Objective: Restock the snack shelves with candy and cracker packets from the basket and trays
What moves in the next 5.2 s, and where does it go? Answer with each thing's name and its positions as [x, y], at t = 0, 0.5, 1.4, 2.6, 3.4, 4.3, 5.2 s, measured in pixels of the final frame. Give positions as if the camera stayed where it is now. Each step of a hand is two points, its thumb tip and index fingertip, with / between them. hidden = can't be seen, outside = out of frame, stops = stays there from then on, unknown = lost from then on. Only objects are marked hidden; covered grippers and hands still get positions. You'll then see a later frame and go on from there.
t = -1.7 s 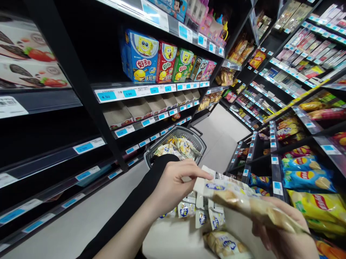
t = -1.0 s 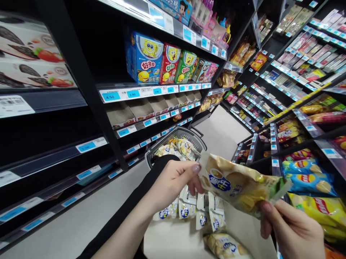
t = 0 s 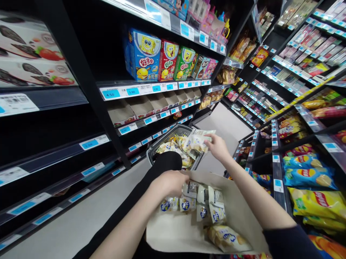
yellow and white potato stick packet: [189, 196] [192, 199] [221, 170] [234, 188] [222, 176] [223, 189] hidden
yellow and white potato stick packet: [169, 204] [169, 204] [169, 204] [169, 204] [169, 204] [169, 204] [176, 215]
left hand: [181, 197]/[190, 188] [189, 198]/[191, 195] [204, 177]/[207, 162] [206, 180]/[216, 171] [206, 163]/[192, 181] [200, 165]/[204, 173] [185, 199]/[190, 193]
right hand: [206, 141]/[204, 137] [203, 158]/[203, 159] [244, 188]/[247, 178] [260, 198]/[255, 183] [250, 184]/[253, 207] [263, 217]/[253, 211] [198, 154]/[194, 154]

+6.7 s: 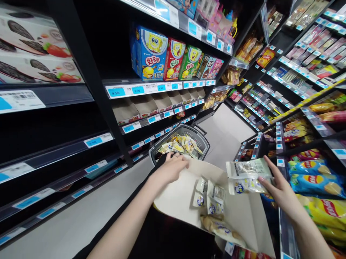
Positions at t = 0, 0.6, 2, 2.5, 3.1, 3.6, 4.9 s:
yellow and white potato stick packet: [249, 176] [242, 189] [255, 187] [248, 184] [246, 180] [233, 178] hidden
yellow and white potato stick packet: [201, 194] [201, 194] [201, 194] [201, 194] [201, 194] [201, 194] [222, 169]
left hand: [173, 173]/[188, 171] [237, 200]/[237, 176] [221, 181]/[220, 196] [218, 168]/[210, 188] [218, 170]/[220, 167] [211, 165]/[215, 165] [208, 168]/[206, 168]
right hand: [257, 175]/[260, 158] [257, 198]/[256, 180] [272, 203]/[274, 225] [265, 200]/[270, 224] [258, 196]/[258, 187] [257, 186]/[246, 173] [245, 186]/[246, 156]

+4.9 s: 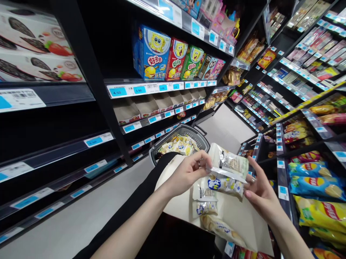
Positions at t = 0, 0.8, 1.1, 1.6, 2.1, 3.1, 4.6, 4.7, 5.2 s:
yellow and white potato stick packet: [227, 171] [233, 183] [233, 187] [239, 182] [245, 178] [249, 193] hidden hidden hidden
yellow and white potato stick packet: [205, 201] [205, 201] [205, 201] [205, 201] [205, 201] [205, 201] [235, 178] [238, 180] [234, 184]
left hand: [211, 170]/[209, 170] [221, 175]/[213, 176] [211, 174]/[218, 173] [216, 168]/[202, 184] [211, 160]/[209, 181] [213, 170]/[218, 168] [220, 176]/[221, 169] [220, 177]/[220, 174] [219, 174]/[213, 173]
right hand: [248, 189]/[248, 157] [253, 188]/[257, 191] [264, 191]/[258, 188] [256, 197]/[266, 223] [262, 196]/[259, 208] [270, 210]/[260, 201] [252, 190]/[252, 184] [256, 191]/[255, 188] [252, 189]/[254, 193]

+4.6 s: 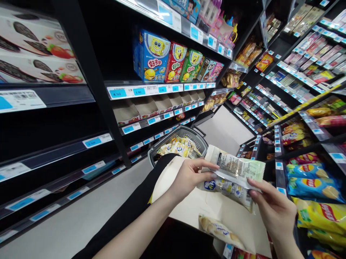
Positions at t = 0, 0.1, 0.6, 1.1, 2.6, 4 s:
yellow and white potato stick packet: [231, 178] [234, 180] [230, 184] [238, 186] [229, 191] hidden
yellow and white potato stick packet: [221, 230] [221, 230] [221, 230] [221, 230] [221, 230] [227, 242]
left hand: [218, 177]/[218, 170] [218, 178]/[217, 174] [216, 174]/[210, 174] [209, 180]/[219, 170] [206, 170]/[204, 176] [229, 240]/[222, 234]
right hand: [248, 191]/[248, 184] [253, 191]/[251, 189] [249, 190]/[251, 194] [268, 199]/[257, 181] [268, 209]/[254, 208] [260, 214]/[274, 201]

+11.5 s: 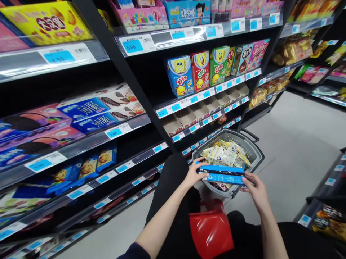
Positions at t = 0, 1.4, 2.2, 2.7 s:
long blue cookie packet: [222, 175] [214, 194] [209, 196] [210, 199]
left hand: [210, 175]/[209, 165] [218, 183]/[222, 176] [208, 171]/[210, 171] [208, 171]/[211, 172]
right hand: [242, 177]/[243, 174] [223, 184]/[225, 177] [210, 184]/[214, 172] [211, 183]/[214, 170]

